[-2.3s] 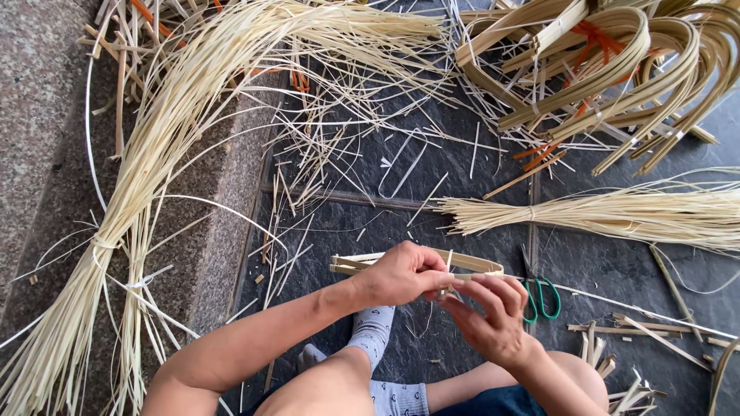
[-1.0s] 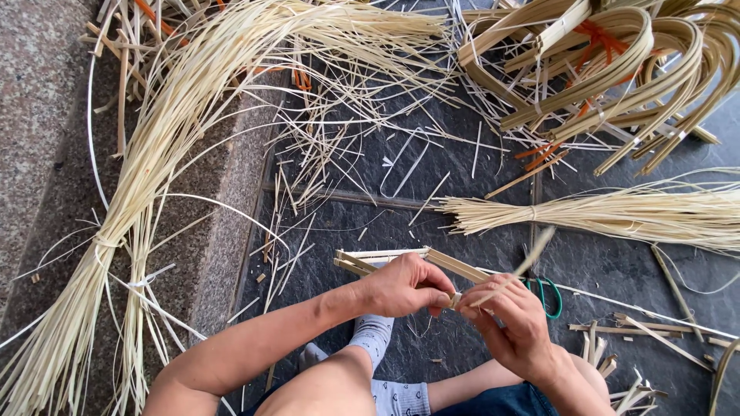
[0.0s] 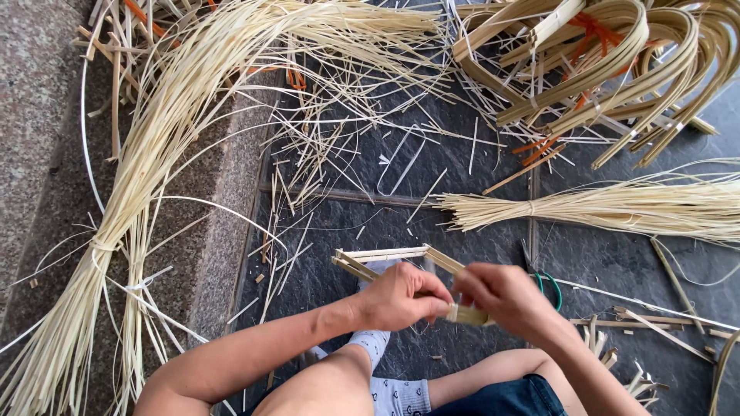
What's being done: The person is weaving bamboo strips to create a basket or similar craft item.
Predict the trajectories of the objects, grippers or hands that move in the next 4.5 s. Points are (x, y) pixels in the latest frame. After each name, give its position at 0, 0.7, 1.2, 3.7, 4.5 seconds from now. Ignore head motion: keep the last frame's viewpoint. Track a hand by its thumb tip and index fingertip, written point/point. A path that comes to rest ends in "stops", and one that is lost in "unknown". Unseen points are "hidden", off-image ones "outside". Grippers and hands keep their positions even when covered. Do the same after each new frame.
U-shaped bamboo frame with wrapped crossbar: (422, 275) (420, 269) (421, 270) (440, 175) (467, 276)
thin bamboo binding strip: (453, 310) (485, 264) (486, 251) (449, 242) (489, 271)
left hand: (445, 311)/(451, 311) (453, 298)/(460, 301) (443, 315)/(449, 313) (439, 284)/(447, 279) (430, 313)/(443, 310)
right hand: (462, 280)/(460, 288) (459, 290)/(468, 283) (465, 279)/(478, 294) (535, 405)/(542, 382) (447, 297)/(442, 297)

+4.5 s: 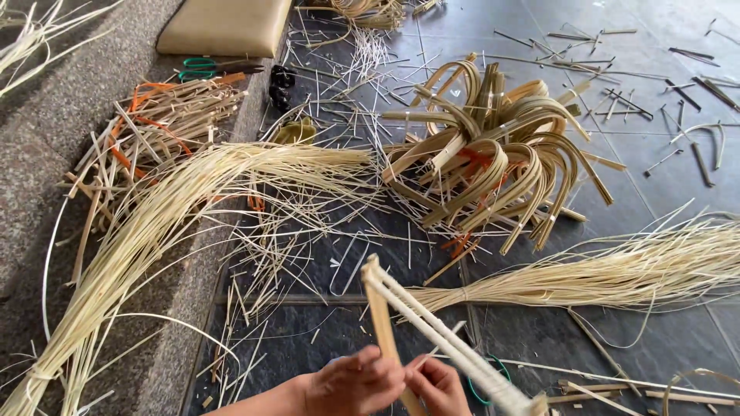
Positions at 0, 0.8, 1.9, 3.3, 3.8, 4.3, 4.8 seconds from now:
U-shaped bamboo frame with wrapped crossbar: (422, 347) (384, 309) (447, 332) (463, 348) (469, 355) (469, 356) (470, 370)
thin bamboo binding strip: (445, 341) (444, 333) (407, 336) (407, 340) (407, 343) (401, 340) (402, 351)
left hand: (387, 387)/(398, 381) (379, 332)/(396, 333) (390, 337)/(399, 325) (394, 342)/(405, 334) (396, 342)/(407, 337) (391, 337)/(400, 332) (395, 341)/(404, 332)
right hand: (410, 374)/(406, 375) (413, 329)/(398, 327) (420, 330)/(421, 326) (412, 343)/(409, 329) (412, 346)/(411, 333) (392, 363)/(410, 335) (396, 398)/(392, 384)

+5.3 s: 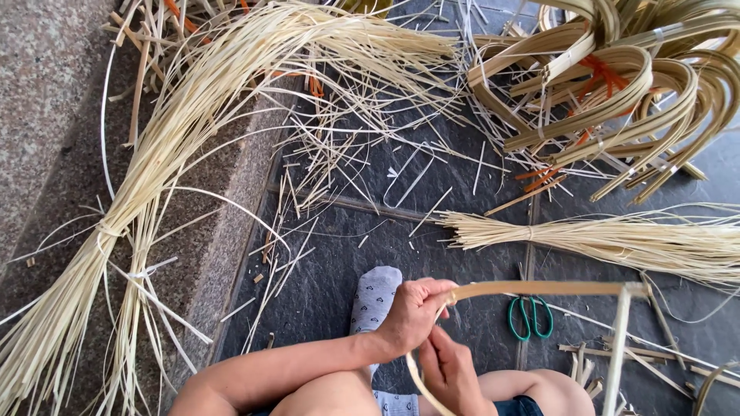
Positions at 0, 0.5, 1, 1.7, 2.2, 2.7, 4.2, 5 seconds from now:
U-shaped bamboo frame with wrapped crossbar: (532, 341) (545, 350) (491, 289) (504, 271) (508, 276) (546, 294) (551, 291) (514, 279)
thin bamboo binding strip: (445, 304) (452, 314) (452, 357) (433, 357) (434, 364) (401, 331) (392, 324) (389, 348)
left hand: (451, 297)/(461, 292) (461, 304)/(472, 302) (450, 306)/(467, 271) (466, 342)/(461, 337) (463, 352)/(459, 346) (430, 288)/(444, 295) (417, 279)/(425, 299) (433, 287)/(421, 305)
right hand: (425, 340)/(422, 336) (420, 351)/(415, 350) (465, 353)/(450, 365) (437, 367)/(443, 396) (449, 380)/(456, 415) (403, 360)/(408, 378) (389, 355)/(390, 376) (387, 363)/(385, 387)

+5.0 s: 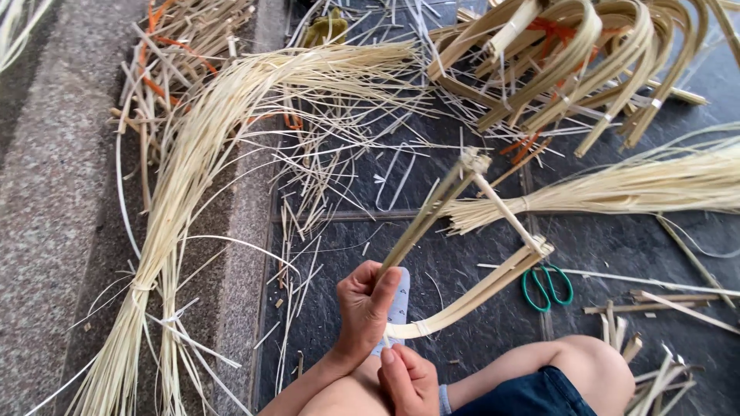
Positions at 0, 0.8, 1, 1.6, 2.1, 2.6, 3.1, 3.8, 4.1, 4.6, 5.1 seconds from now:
U-shaped bamboo frame with wrapped crossbar: (468, 245) (347, 181) (340, 174) (392, 238) (411, 247) (405, 257) (453, 283) (426, 226) (463, 287) (460, 283) (412, 265)
green-handled scissors: (545, 281) (529, 271) (521, 275) (460, 302) (450, 299) (476, 297) (484, 298) stops
thin bamboo binding strip: (386, 340) (422, 249) (424, 241) (460, 243) (467, 253) hidden hidden hidden hidden hidden hidden
left hand: (395, 271)/(391, 289) (367, 250)/(369, 231) (378, 270)/(377, 256) (403, 298)/(406, 287) (411, 311)/(416, 296) (407, 311)/(410, 297) (414, 307)/(424, 303) (410, 319)/(417, 312) (404, 355)/(419, 343) (426, 295)/(444, 307) (358, 215)/(350, 187)
right hand: (387, 354)/(389, 376) (532, 291)/(547, 269) (526, 291)/(536, 277) (441, 311)/(463, 281) (432, 317)/(458, 287) (466, 298)/(486, 288) (448, 293)/(435, 282) (479, 267)/(454, 270) (480, 263)/(472, 251) (472, 276)/(467, 266) (453, 298)/(455, 288)

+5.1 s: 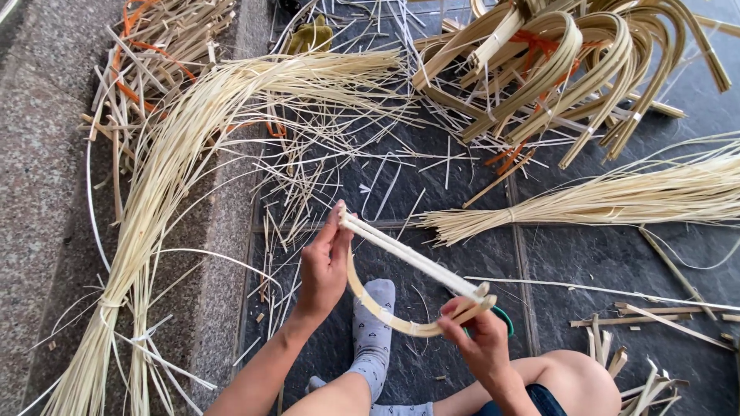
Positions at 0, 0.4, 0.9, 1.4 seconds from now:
U-shaped bamboo frame with wrapped crossbar: (405, 283) (397, 300) (398, 307) (393, 301)
left hand: (350, 232)/(343, 203) (362, 238)/(368, 222) (366, 242)/(373, 227) (360, 234)/(369, 224)
right hand: (445, 317)/(447, 307) (418, 377)/(441, 360) (413, 394)/(434, 380) (408, 392)/(428, 375)

